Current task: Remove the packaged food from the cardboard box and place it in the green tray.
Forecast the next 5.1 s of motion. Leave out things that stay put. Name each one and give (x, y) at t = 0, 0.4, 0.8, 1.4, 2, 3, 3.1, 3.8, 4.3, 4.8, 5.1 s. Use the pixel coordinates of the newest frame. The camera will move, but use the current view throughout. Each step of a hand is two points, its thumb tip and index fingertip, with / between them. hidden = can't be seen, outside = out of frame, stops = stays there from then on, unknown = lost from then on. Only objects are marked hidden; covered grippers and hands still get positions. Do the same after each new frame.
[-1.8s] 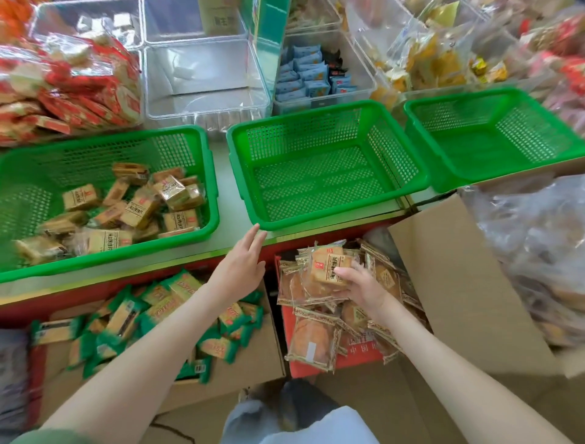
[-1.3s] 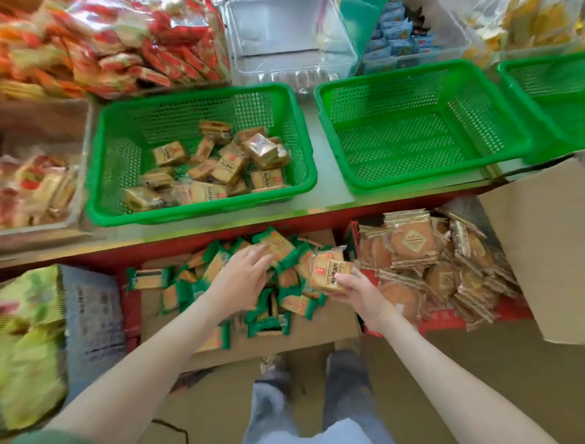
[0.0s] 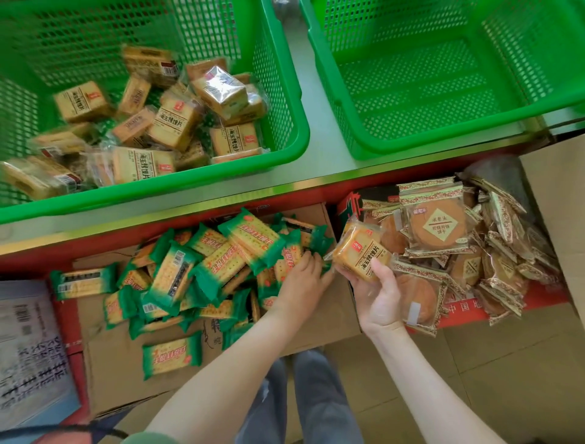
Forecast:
clear-wrapped toast cracker packs: (360, 252) (340, 249) (337, 268) (334, 283) (342, 291) (380, 268) (383, 265) (285, 250) (236, 258) (163, 277) (156, 276)
pile of green-edged biscuit packets: (210, 275) (207, 273) (209, 275) (204, 277) (208, 278) (214, 279) (214, 281) (183, 302) (174, 301) (154, 310) (150, 312)
left hand: (314, 287)/(331, 259) (285, 307)/(308, 292) (275, 311)/(295, 301) (268, 307)/(282, 279) (302, 315)/(317, 283) (296, 308)/(319, 296) (300, 307)/(318, 297) (104, 266)/(113, 265) (88, 309)/(90, 309) (95, 324)/(79, 293) (101, 331)/(89, 319)
right hand: (367, 260)/(363, 241) (350, 255)/(342, 241) (344, 273)/(337, 263) (336, 287)/(335, 276) (348, 297)/(342, 283) (389, 276)/(379, 261) (394, 273)/(380, 258) (292, 259)/(279, 248) (241, 266)/(231, 255) (156, 293)/(174, 264) (153, 288)/(166, 262)

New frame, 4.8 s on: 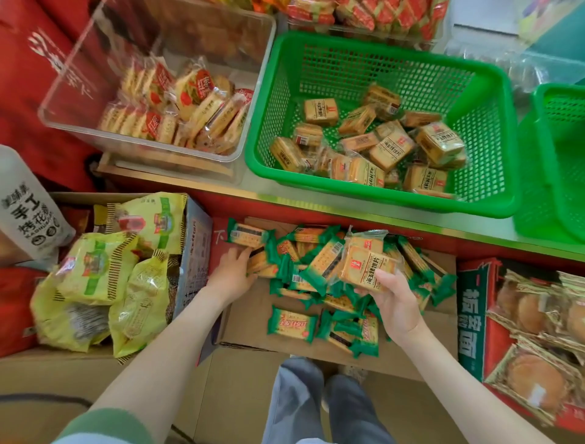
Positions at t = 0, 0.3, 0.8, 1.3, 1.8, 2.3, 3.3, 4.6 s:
clear-wrapped toast cracker packs: (367, 264) (359, 261) (337, 257) (345, 255) (452, 315) (427, 355) stops
pile of green-edged biscuit packets: (334, 284) (328, 284) (323, 282) (323, 282) (354, 279) (358, 284) (365, 287) (333, 279)
green-edged biscuit packet: (248, 235) (248, 235) (248, 229) (247, 252) (236, 256) stops
left hand: (256, 272)/(250, 244) (256, 279)/(244, 266) (234, 262)/(247, 236) (238, 265)/(234, 241) (322, 248)/(325, 231) (384, 282)/(399, 267) (379, 273)/(375, 253) (276, 254)/(285, 226)
right hand: (373, 275)/(360, 256) (364, 269)/(357, 252) (344, 266)/(337, 247) (349, 265)/(344, 247) (457, 325)/(443, 306) (426, 359)/(435, 346) (449, 300)/(468, 283) (315, 252)/(317, 210)

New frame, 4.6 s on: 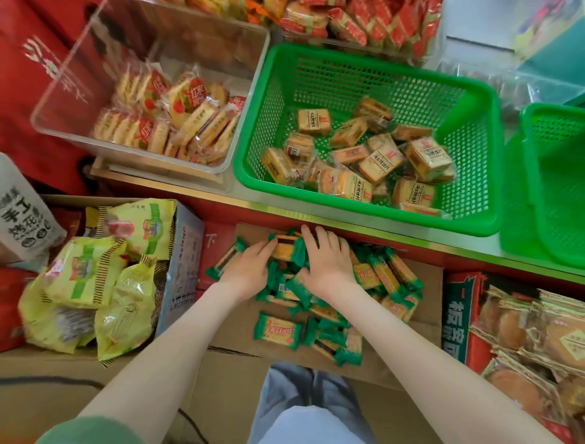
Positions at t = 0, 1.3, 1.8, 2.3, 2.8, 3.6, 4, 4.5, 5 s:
clear-wrapped toast cracker packs: (346, 184) (341, 176) (492, 280) (430, 321) (435, 321) stops
clear-wrapped toast cracker packs: (429, 157) (429, 157) (429, 157) (429, 157) (429, 157) (420, 160) (472, 189) (457, 306) (430, 278)
pile of green-edged biscuit packets: (320, 288) (339, 289) stops
left hand: (263, 262)/(274, 234) (314, 221)/(319, 187) (384, 235)/(393, 202) (391, 232)/(396, 198) (373, 182)/(355, 148) (363, 183)/(348, 162) (364, 182)/(346, 160) (360, 188)/(337, 184) (356, 182)/(335, 190)
right hand: (302, 262)/(305, 220) (337, 195)/(343, 165) (473, 283)/(484, 248) (427, 302)/(449, 299) (437, 259)/(422, 246) (426, 179)/(425, 131) (457, 213)/(490, 157) (440, 316)/(475, 284) (418, 291)/(439, 266)

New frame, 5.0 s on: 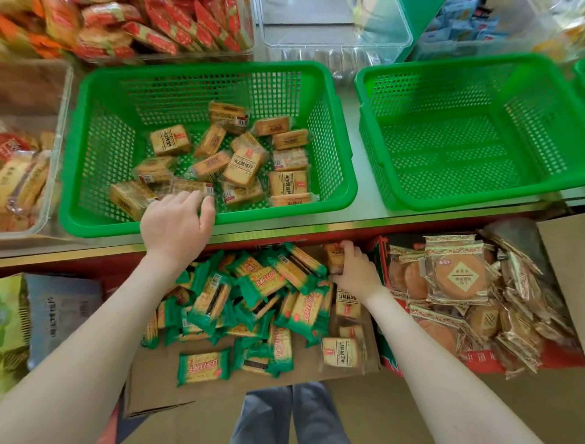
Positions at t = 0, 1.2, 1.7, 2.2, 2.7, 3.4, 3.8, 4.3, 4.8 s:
clear-wrapped toast cracker packs: (289, 186) (281, 188) (283, 196) (329, 188) (352, 308) (341, 311) stops
clear-wrapped toast cracker packs: (243, 168) (243, 168) (243, 168) (243, 168) (243, 168) (243, 168) (237, 177) (239, 187) (309, 190)
left hand: (202, 194)/(195, 206) (206, 196)/(201, 194) (205, 194)/(201, 201) (202, 195)/(197, 206) (203, 197)/(196, 204) (216, 197)/(199, 185) (216, 196)/(196, 178) (214, 197)/(198, 183) (214, 195)/(200, 195)
right hand: (328, 275)/(341, 243) (276, 204)/(265, 160) (281, 208)/(278, 163) (316, 188)/(336, 166) (350, 297)/(359, 294) (314, 213)/(318, 183) (261, 184)/(219, 153) (248, 196)/(230, 170) (297, 217)/(313, 174)

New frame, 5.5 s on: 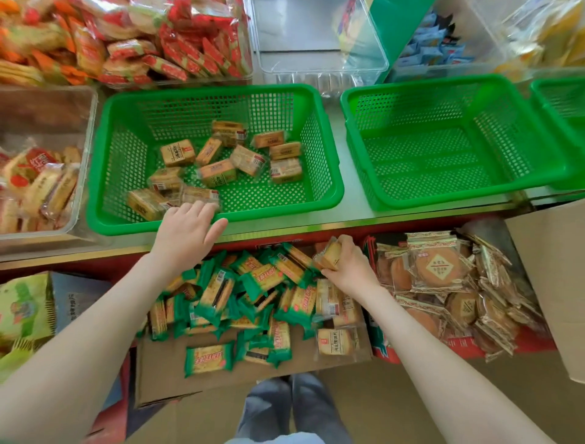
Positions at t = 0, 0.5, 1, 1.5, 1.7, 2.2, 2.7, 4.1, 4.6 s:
clear-wrapped toast cracker packs: (330, 255) (326, 260) (314, 252) (324, 255) stops
clear-wrapped toast cracker packs: (285, 161) (285, 161) (285, 161) (285, 161) (279, 164) (274, 171) (272, 175) (308, 298) (310, 293)
left hand: (224, 218)/(208, 212) (211, 239)/(200, 217) (212, 235)/(197, 223) (203, 203)/(190, 197) (199, 202)/(185, 206) (201, 201)/(189, 203) (199, 199)/(188, 196) (195, 245)/(187, 208) (168, 201)/(152, 190)
right hand: (321, 269)/(339, 238) (321, 280)/(328, 237) (305, 258)/(306, 235) (282, 184)/(280, 133) (285, 189)/(278, 138) (275, 186)/(277, 153) (274, 188)/(274, 155) (331, 353)/(305, 295) (265, 184)/(261, 159)

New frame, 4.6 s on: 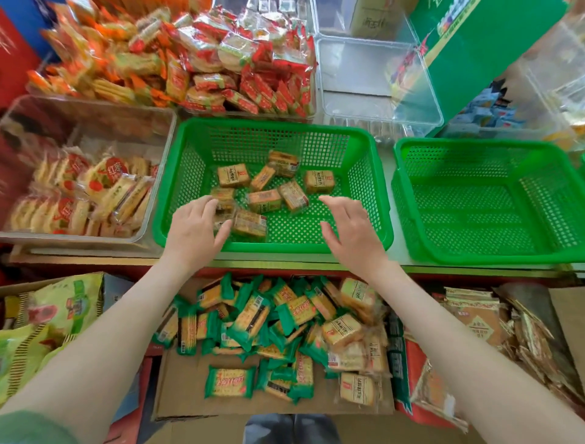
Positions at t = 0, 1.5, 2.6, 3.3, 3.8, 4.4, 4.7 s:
clear-wrapped toast cracker packs: (319, 180) (321, 201) hidden (317, 292) stops
clear-wrapped toast cracker pack: (264, 200) (264, 200) (264, 200) hidden hidden (268, 215) (272, 218)
left hand: (228, 222)/(211, 209) (226, 221)/(216, 223) (227, 223)/(219, 216) (219, 225)/(213, 220) stops
right hand: (323, 221)/(322, 197) (316, 217)/(326, 184) (284, 276)/(287, 261) (257, 226)/(255, 184) (258, 234)/(246, 199) (271, 229)/(268, 204) (253, 241)/(237, 214)

